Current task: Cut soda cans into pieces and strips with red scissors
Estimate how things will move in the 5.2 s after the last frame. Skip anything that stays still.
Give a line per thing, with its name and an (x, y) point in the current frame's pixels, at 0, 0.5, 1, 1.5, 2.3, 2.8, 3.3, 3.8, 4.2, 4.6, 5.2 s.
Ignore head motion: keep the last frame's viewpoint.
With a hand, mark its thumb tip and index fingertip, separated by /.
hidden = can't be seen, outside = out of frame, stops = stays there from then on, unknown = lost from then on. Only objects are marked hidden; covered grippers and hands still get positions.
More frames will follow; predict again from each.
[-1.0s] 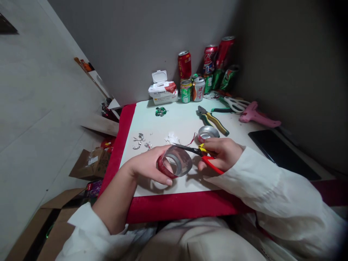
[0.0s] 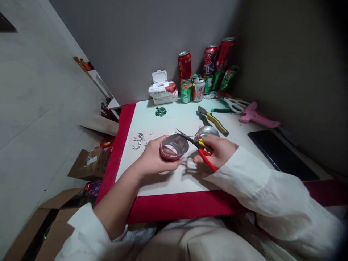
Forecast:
red soda can ring section: (174, 148) (174, 150) (171, 153) (171, 155) (166, 141) (169, 145) (170, 145) (172, 149) (172, 149) (174, 155) (171, 158)
red and yellow handled scissors: (199, 146) (202, 147) (202, 148) (200, 149) (197, 146) (196, 147) (197, 147) (195, 148) (197, 149) (196, 149) (197, 152)
left hand: (182, 163)/(178, 146) (178, 165)/(179, 145) (176, 171)/(178, 151) (173, 174)/(177, 155) (173, 161)/(163, 122) (176, 157)/(173, 139) (177, 158)/(173, 143) (178, 164)/(174, 152) (178, 164)/(176, 151) (178, 169)/(178, 155) (173, 178)/(180, 158)
right hand: (189, 155)/(204, 153) (192, 153)/(206, 153) (194, 159)/(204, 154) (193, 161)/(203, 154) (187, 152)/(205, 157) (186, 155)/(199, 154) (189, 152)/(205, 156) (186, 157)/(201, 155) (188, 155)/(204, 157) (188, 159)/(198, 154) (190, 163)/(202, 159)

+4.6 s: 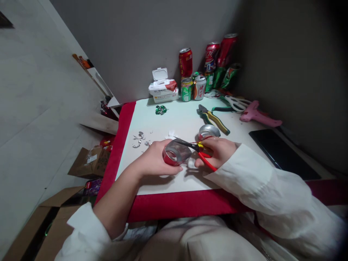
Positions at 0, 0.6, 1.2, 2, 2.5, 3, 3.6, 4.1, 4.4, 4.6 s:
red soda can ring section: (176, 153) (173, 156) (174, 142) (176, 146) (174, 146) (172, 144) (172, 143) (174, 146) stops
left hand: (180, 168)/(180, 154) (176, 176)/(182, 156) (185, 156)/(159, 114) (182, 158)/(178, 139) (181, 161)/(178, 142) (178, 159)/(171, 126) (173, 157)/(177, 139) (173, 160)/(178, 145) stops
right hand: (191, 158)/(200, 153) (193, 161)/(204, 158) (184, 150)/(201, 158) (188, 152)/(202, 153) stops

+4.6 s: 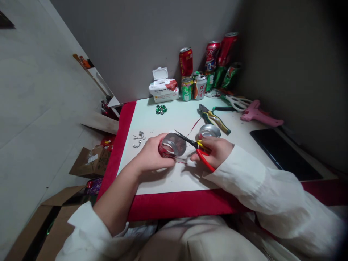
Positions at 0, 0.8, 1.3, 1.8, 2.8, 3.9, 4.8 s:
left hand: (171, 161)/(176, 147) (181, 157)/(169, 124) (180, 158)/(178, 143) (180, 159)/(178, 142) (175, 164)/(175, 137) (175, 157)/(177, 141) (174, 158)/(178, 139)

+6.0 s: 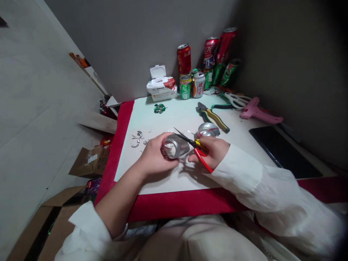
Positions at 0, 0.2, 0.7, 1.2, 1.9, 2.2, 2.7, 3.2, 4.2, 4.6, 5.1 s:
red soda can ring section: (175, 147) (175, 147) (174, 147) (173, 148) (186, 165) (188, 155) (173, 143) (174, 144) (174, 146) (175, 148) (176, 151)
red and yellow handled scissors: (195, 145) (195, 145) (196, 146) (197, 147) (195, 140) (198, 134) (205, 138) (200, 143) (201, 145) stops
left hand: (175, 159)/(177, 141) (176, 159)/(178, 140) (175, 159)/(177, 141) (173, 161)/(177, 144) (187, 184)/(196, 163) (194, 173)/(184, 135) (180, 158)/(178, 141) (178, 159)/(177, 140) (178, 160)/(176, 145) (180, 164)/(177, 150) (180, 168)/(179, 153)
right hand: (184, 156)/(198, 153) (184, 155)/(199, 154) (185, 154)/(203, 155) (187, 155)/(205, 158) (188, 153)/(195, 155) (192, 143)/(198, 147) (195, 151)/(202, 145) (189, 155)/(200, 149) (191, 152)/(209, 154) (192, 154)/(209, 153) (189, 156)/(207, 155)

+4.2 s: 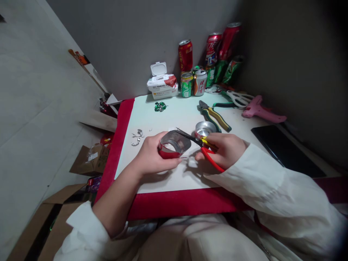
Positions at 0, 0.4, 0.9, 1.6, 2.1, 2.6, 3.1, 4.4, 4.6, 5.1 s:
red soda can ring section: (175, 144) (176, 146) (177, 150) (176, 154) (178, 156) (173, 150) (173, 144) (174, 150) (174, 150) (171, 148)
left hand: (179, 159)/(177, 144) (181, 162)/(178, 148) (181, 167)/(180, 152) (178, 175)/(182, 158) (177, 178)/(182, 160) (170, 175)/(179, 143) (182, 162)/(177, 137) (181, 169)/(179, 153) (181, 171)/(179, 155) (179, 168)/(177, 153)
right hand: (192, 151)/(210, 153) (193, 153)/(210, 152) (190, 155)/(208, 154) (194, 164)/(209, 154) (193, 163)/(210, 156) (191, 155)/(214, 155) (188, 154)/(202, 152) (191, 156)/(211, 156) (191, 157)/(211, 156) (191, 152)/(208, 155)

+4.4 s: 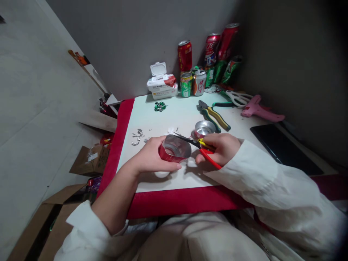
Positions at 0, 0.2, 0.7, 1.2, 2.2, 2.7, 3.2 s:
red soda can ring section: (175, 149) (174, 148) (172, 146) (154, 126) (161, 133) (164, 139) hidden
red and yellow handled scissors: (200, 145) (200, 145) (200, 143) (208, 144) (224, 148) stops
left hand: (181, 167)/(179, 152) (182, 169)/(179, 154) (179, 166)/(177, 152) (168, 137)/(155, 119) (173, 141)/(162, 121) (173, 147)/(165, 118) (168, 141)/(165, 125)

